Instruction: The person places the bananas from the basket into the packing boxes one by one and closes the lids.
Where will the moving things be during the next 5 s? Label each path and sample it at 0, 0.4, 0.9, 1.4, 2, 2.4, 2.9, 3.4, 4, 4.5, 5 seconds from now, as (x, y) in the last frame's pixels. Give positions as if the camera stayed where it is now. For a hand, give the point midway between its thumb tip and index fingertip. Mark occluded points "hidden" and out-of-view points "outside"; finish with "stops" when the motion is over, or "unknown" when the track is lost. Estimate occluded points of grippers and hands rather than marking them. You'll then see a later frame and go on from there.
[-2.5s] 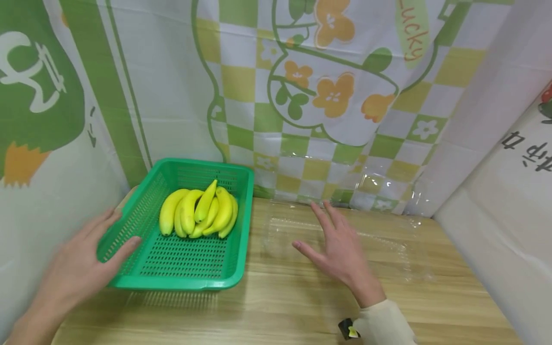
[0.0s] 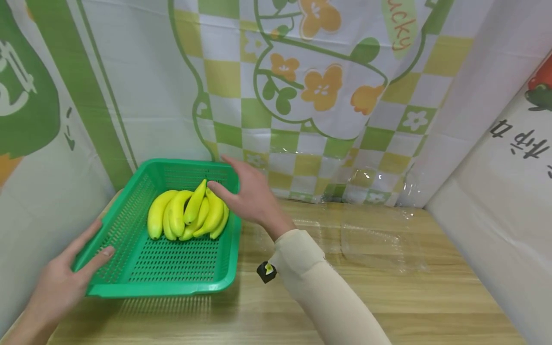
yellow banana: (213, 214) (213, 214) (213, 214) (213, 214) (213, 214) (213, 214) hidden hidden hidden (202, 187) (208, 177)
right hand: (210, 169) (198, 161) (184, 158) (181, 161) (184, 170) (191, 181) (194, 196) (200, 202) (204, 204) (201, 199) (203, 189)

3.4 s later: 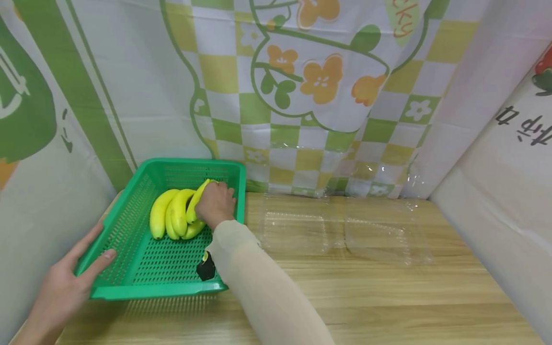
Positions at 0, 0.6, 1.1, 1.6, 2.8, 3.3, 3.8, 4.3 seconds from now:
yellow banana: hidden hidden (198, 184) (201, 174) (214, 166) (227, 170) (244, 177) (264, 185)
right hand: (201, 201) (206, 203) (202, 198) (203, 187) (211, 165) (221, 167) (233, 172) (252, 181)

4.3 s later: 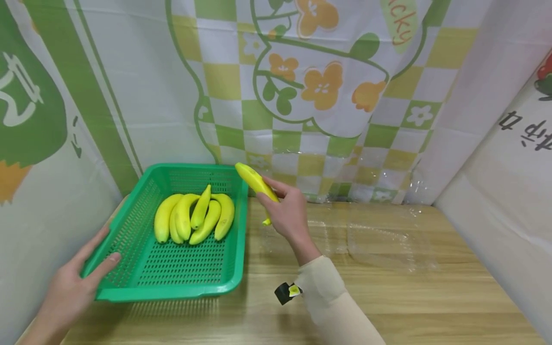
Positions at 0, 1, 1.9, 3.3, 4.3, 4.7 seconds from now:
yellow banana: (258, 184) (286, 201) (292, 205) (290, 224) (283, 225) (283, 225)
right hand: (253, 185) (282, 199) (289, 205) (285, 222) (289, 199) (285, 199)

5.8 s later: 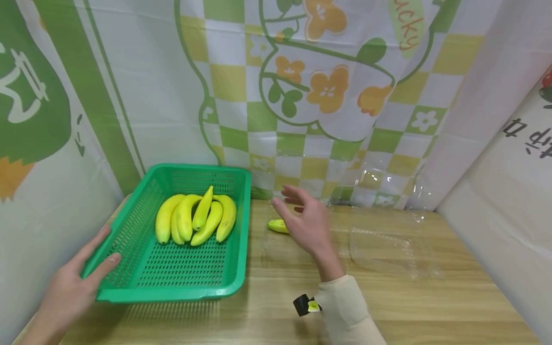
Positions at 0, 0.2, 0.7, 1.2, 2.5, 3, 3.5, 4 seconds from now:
right hand: (270, 193) (263, 189) (243, 178) (231, 171) (205, 167) (199, 174) (203, 184) (209, 198)

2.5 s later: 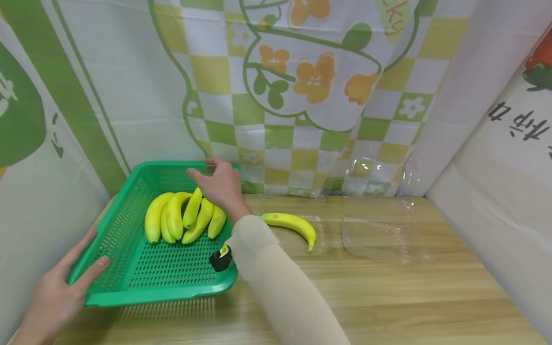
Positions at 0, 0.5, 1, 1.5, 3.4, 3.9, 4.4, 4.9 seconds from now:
yellow banana: (217, 221) (217, 221) (217, 221) (217, 221) (196, 207) (195, 196) (192, 182) (188, 174)
right hand: (192, 164) (186, 171) (191, 181) (198, 196) (199, 212) (197, 194) (196, 183) (194, 175)

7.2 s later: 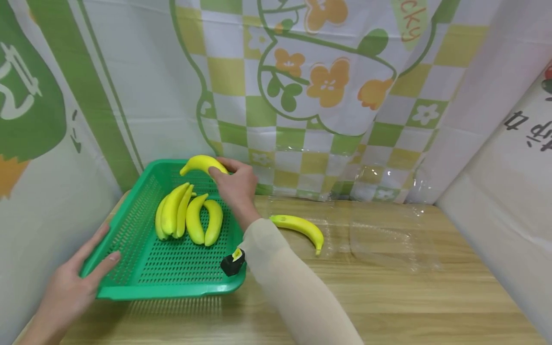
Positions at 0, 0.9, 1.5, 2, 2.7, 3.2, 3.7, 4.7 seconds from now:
yellow banana: (208, 165) (224, 159) (247, 160) (268, 163) (293, 177) (299, 183) (301, 188) (297, 197)
right hand: (207, 163) (224, 159) (247, 161) (268, 165) (294, 180) (300, 187) (302, 192) (295, 197)

